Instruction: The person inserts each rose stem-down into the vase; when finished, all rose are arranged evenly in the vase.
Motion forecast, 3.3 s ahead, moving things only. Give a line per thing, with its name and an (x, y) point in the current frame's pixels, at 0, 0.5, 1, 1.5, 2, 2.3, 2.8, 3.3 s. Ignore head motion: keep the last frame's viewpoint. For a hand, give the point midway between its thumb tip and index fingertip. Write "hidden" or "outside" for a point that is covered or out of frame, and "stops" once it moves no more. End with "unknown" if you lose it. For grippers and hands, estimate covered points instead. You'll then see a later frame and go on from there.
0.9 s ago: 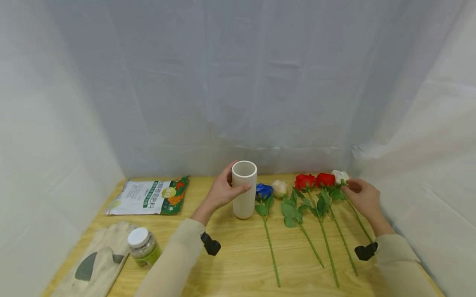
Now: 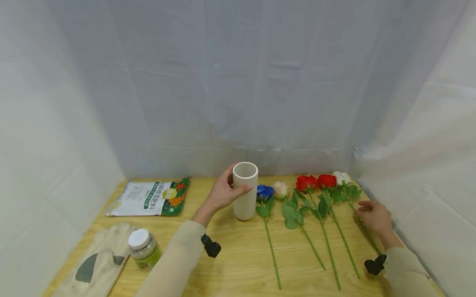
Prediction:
white rose: (341, 177) (341, 177) (344, 178) (349, 177) (354, 155) (353, 142) (354, 132) (363, 128)
right hand: (348, 205) (348, 208) (348, 207) (346, 204) (339, 188) (330, 178) (315, 164) (309, 149)

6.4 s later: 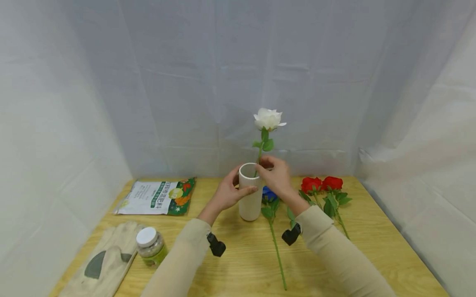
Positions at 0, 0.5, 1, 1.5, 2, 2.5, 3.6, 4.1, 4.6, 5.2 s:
white rose: (269, 120) (269, 127) (274, 128) stops
red rose: (332, 183) (332, 183) (332, 183) (332, 183) (332, 183) (332, 183) (334, 183) (339, 182) (347, 155) (365, 129)
right hand: (250, 163) (251, 164) (267, 162) (301, 165) (322, 181) (333, 198) (334, 215) (333, 215) (331, 200) (316, 169)

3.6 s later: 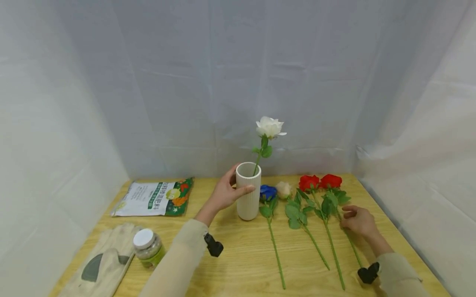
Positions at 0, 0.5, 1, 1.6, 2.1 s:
red rose: (331, 181) (336, 180) (343, 153) (360, 126) (370, 118)
right hand: (332, 213) (330, 213) (329, 198) (313, 167) (309, 147)

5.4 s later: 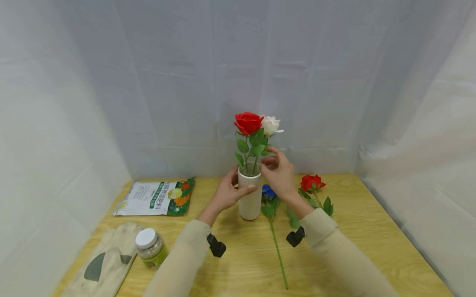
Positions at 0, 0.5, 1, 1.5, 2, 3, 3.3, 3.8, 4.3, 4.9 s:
red rose: (312, 183) (312, 183) (312, 183) (312, 183) (312, 183) (316, 181) (313, 174) (316, 156) (319, 137) (350, 109)
right hand: (257, 157) (289, 161) (311, 179) (316, 202) (318, 211) (321, 210) (319, 206) (314, 196) (307, 179) (309, 150)

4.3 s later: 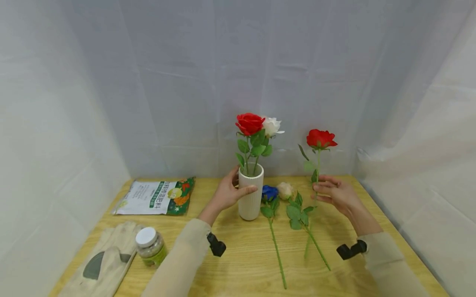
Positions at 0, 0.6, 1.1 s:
red rose: (321, 139) (352, 112) (376, 103)
right hand: (306, 180) (309, 151) (314, 135)

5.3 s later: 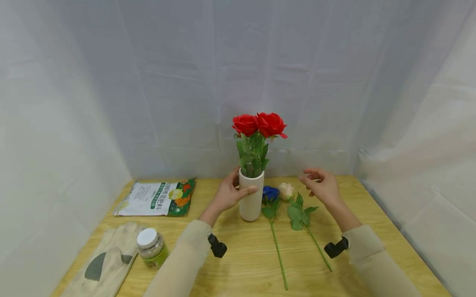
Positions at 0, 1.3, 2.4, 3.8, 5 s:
cream rose: (286, 191) (286, 191) (286, 191) (331, 134) (350, 119)
right hand: (293, 173) (298, 218) (297, 223) (303, 173) (296, 147)

